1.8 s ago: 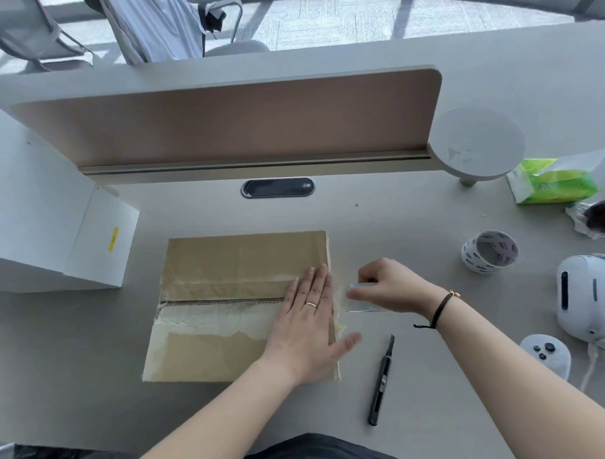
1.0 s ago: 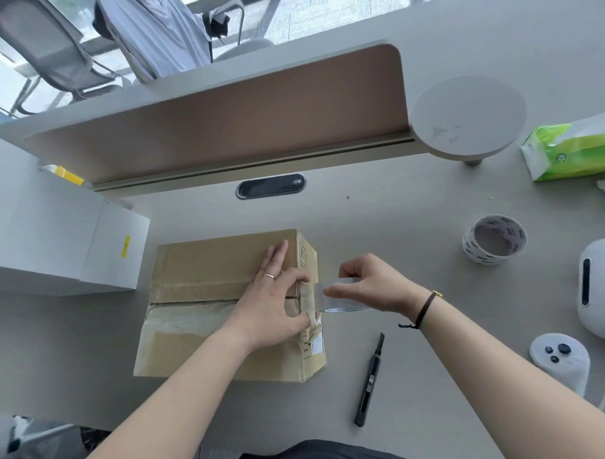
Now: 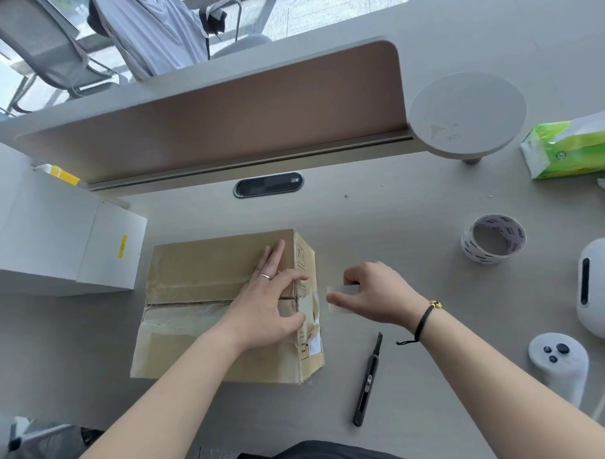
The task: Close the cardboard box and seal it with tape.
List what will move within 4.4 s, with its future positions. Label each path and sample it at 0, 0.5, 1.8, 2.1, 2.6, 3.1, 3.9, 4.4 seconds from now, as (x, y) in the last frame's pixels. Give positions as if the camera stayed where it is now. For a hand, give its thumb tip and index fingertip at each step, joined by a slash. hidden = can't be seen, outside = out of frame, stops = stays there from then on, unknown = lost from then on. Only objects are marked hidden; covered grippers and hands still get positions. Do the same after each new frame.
brown cardboard box with torn top: (227, 306) (228, 303) (234, 304) (234, 304) (232, 304) (223, 311) (194, 310) (189, 315)
clear tape roll: (345, 299) (339, 298) (330, 302) (331, 303) (343, 303) (343, 300) (294, 354) (301, 354)
left hand: (304, 314)/(311, 279) (312, 295)/(311, 273) (308, 294)/(305, 251) (302, 291)/(306, 257) (313, 283)/(319, 268) (346, 307)/(350, 318) (274, 345)/(279, 345) (280, 351)/(279, 341)
right hand: (328, 292)/(361, 294) (325, 292)/(353, 297) (316, 295)/(341, 300) (322, 294)/(343, 301) (328, 292)/(346, 301) (336, 290)/(343, 292) (292, 346)/(299, 352) (345, 329)/(352, 343)

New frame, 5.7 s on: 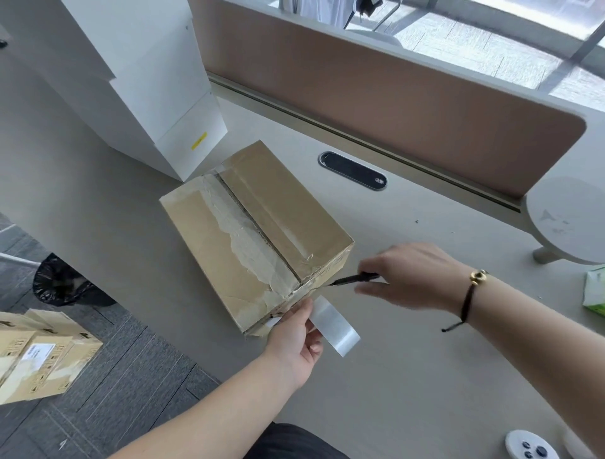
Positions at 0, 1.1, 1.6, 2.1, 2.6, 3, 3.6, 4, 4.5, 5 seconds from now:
clear tape roll: (334, 326) (332, 328) (333, 332) (339, 337) (406, 303) (500, 297) (519, 291) (521, 278) (521, 279) (516, 274)
black utility knife: (364, 277) (322, 272) (332, 268) (391, 340) (382, 347) stops
left hand: (315, 304)/(315, 303) (308, 299)/(315, 304) (310, 303)/(317, 308) (338, 304)/(339, 310) (425, 290)/(430, 292) (527, 267)/(537, 271) (555, 249)/(559, 248) (562, 241)/(569, 240) (565, 237)/(524, 237) (568, 238)/(524, 261)
right hand: (354, 282)/(363, 277) (320, 268)/(337, 256) (334, 262)/(351, 254) (384, 331)/(388, 352) (442, 294)/(427, 293) (509, 277)/(523, 266) (542, 253)/(537, 263) (557, 246)/(542, 251) (573, 234)/(540, 243) (575, 234)/(538, 250)

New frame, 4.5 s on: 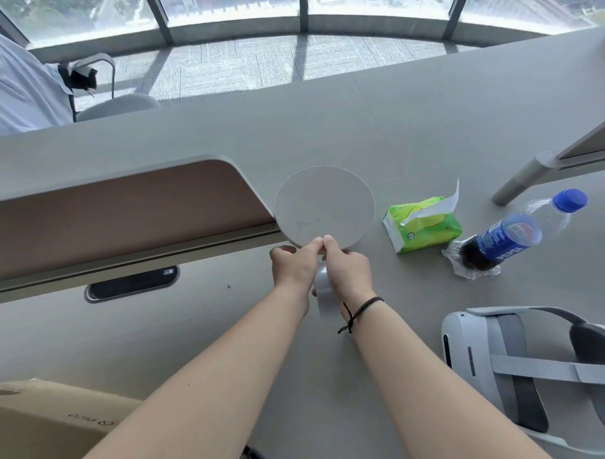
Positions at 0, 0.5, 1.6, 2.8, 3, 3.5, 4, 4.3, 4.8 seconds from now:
brown cardboard box with torn top: (52, 424) (52, 424) (52, 424) (105, 454) (103, 456) (117, 451) (119, 447) (106, 454) (100, 457)
clear tape roll: (327, 292) (320, 291) (314, 268) stops
left hand: (323, 237)/(304, 250) (318, 245)/(317, 274) outside outside outside outside outside outside outside
right hand: (323, 234)/(313, 254) (323, 233)/(318, 258) outside/(107, 449) outside outside outside/(119, 457) outside outside outside

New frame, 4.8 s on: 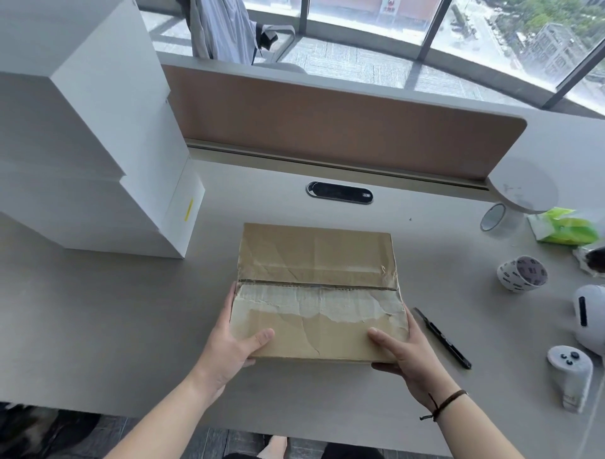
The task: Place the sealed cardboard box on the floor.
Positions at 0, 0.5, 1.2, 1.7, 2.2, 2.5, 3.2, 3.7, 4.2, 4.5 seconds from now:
brown cardboard box with torn top: (318, 292) (331, 282) outside hidden hidden hidden hidden hidden hidden hidden
left hand: (274, 328)/(237, 277) (298, 351)/(233, 297) outside unknown
right hand: (364, 335)/(383, 300) (388, 306)/(407, 251) outside/(274, 390) outside unknown

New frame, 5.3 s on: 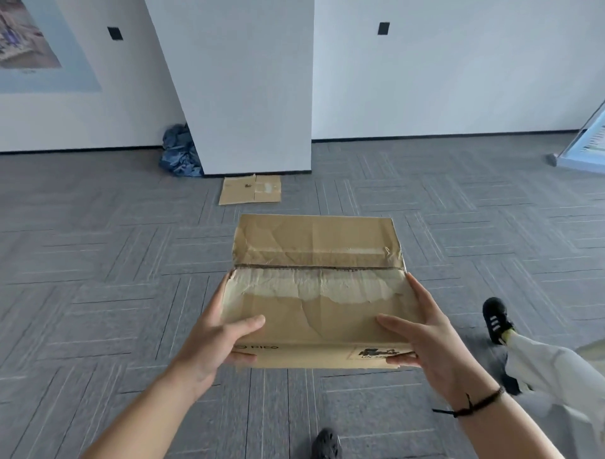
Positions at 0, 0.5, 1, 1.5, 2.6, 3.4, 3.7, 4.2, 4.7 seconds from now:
brown cardboard box with torn top: (319, 287) (319, 162) (318, 102) (331, 79) (316, 132) (309, 165) (310, 162) (311, 145) (311, 145)
left hand: (269, 320)/(238, 267) (290, 179)/(269, 156) (297, 113)/(283, 98) (317, 86)/(303, 76) (308, 138)/(300, 133) (302, 171)/(295, 166) (303, 169)/(295, 162) (309, 124)/(303, 123) (311, 91)/(308, 90)
right hand: (378, 322)/(403, 273) (356, 179)/(372, 157) (345, 116)/(357, 102) (351, 88)/(360, 80) (328, 138)/(334, 135) (320, 172)/(325, 166) (322, 170)/(326, 163) (324, 126)/(329, 126) (326, 91)/(333, 90)

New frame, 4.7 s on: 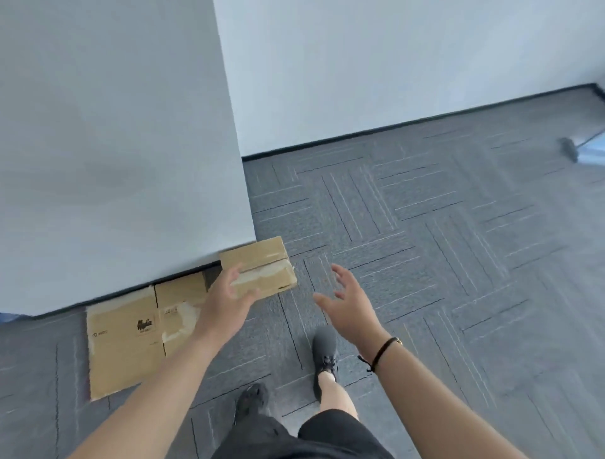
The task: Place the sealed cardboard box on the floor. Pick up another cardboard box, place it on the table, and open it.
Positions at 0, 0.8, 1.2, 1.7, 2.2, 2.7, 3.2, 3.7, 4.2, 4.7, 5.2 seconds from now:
left hand: (260, 286)/(244, 260) outside unknown

